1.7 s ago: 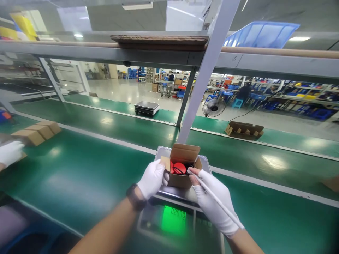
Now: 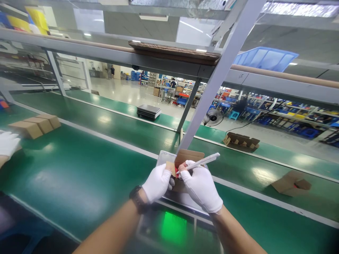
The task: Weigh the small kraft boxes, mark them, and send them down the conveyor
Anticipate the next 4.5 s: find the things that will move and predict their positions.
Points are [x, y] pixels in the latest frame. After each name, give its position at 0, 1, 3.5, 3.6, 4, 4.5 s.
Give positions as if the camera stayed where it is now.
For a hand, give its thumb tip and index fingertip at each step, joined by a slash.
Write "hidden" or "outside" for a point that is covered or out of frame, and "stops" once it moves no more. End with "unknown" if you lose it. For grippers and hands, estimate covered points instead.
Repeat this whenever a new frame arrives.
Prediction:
small kraft box with red item: [184, 171] [191, 181] hidden hidden hidden hidden
small kraft box with red item: [291, 185] [291, 185] [218, 162] [211, 161] [193, 171] [193, 171]
white marker pen: [199, 163] [223, 196] hidden hidden hidden [257, 220]
left hand: [173, 165]/[174, 176] [186, 184]/[188, 176] unknown
right hand: [182, 166]/[183, 176] [202, 184]/[198, 180] [232, 160]/[229, 166] [227, 165]/[223, 170] [238, 200]/[230, 197] [236, 201]/[233, 207]

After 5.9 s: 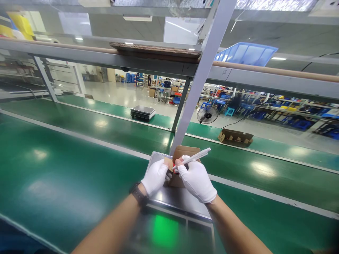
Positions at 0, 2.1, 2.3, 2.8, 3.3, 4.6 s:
small kraft box with red item: [181, 168] [27, 148] stops
small kraft box with red item: hidden [272, 205] [236, 174] [171, 174] [171, 174] [181, 172]
white marker pen: [193, 158] hidden hidden hidden hidden [206, 172]
left hand: [170, 162]/[172, 170] [133, 175]/[128, 178] [132, 174]/[129, 178] [130, 173]/[128, 178] [132, 176]/[130, 179] [171, 167]/[173, 177]
right hand: [178, 160]/[177, 169] [296, 209]/[293, 214] [259, 179]/[254, 182] [218, 194]/[216, 192] [215, 205]/[212, 202] [187, 170]/[183, 174]

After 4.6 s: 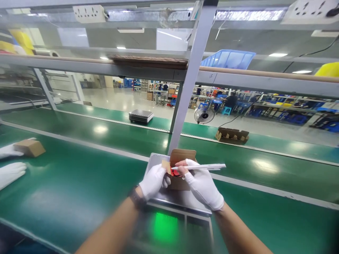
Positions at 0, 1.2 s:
white marker pen: [199, 167] [188, 159]
right hand: [182, 166]/[179, 170] [174, 163]/[175, 171]

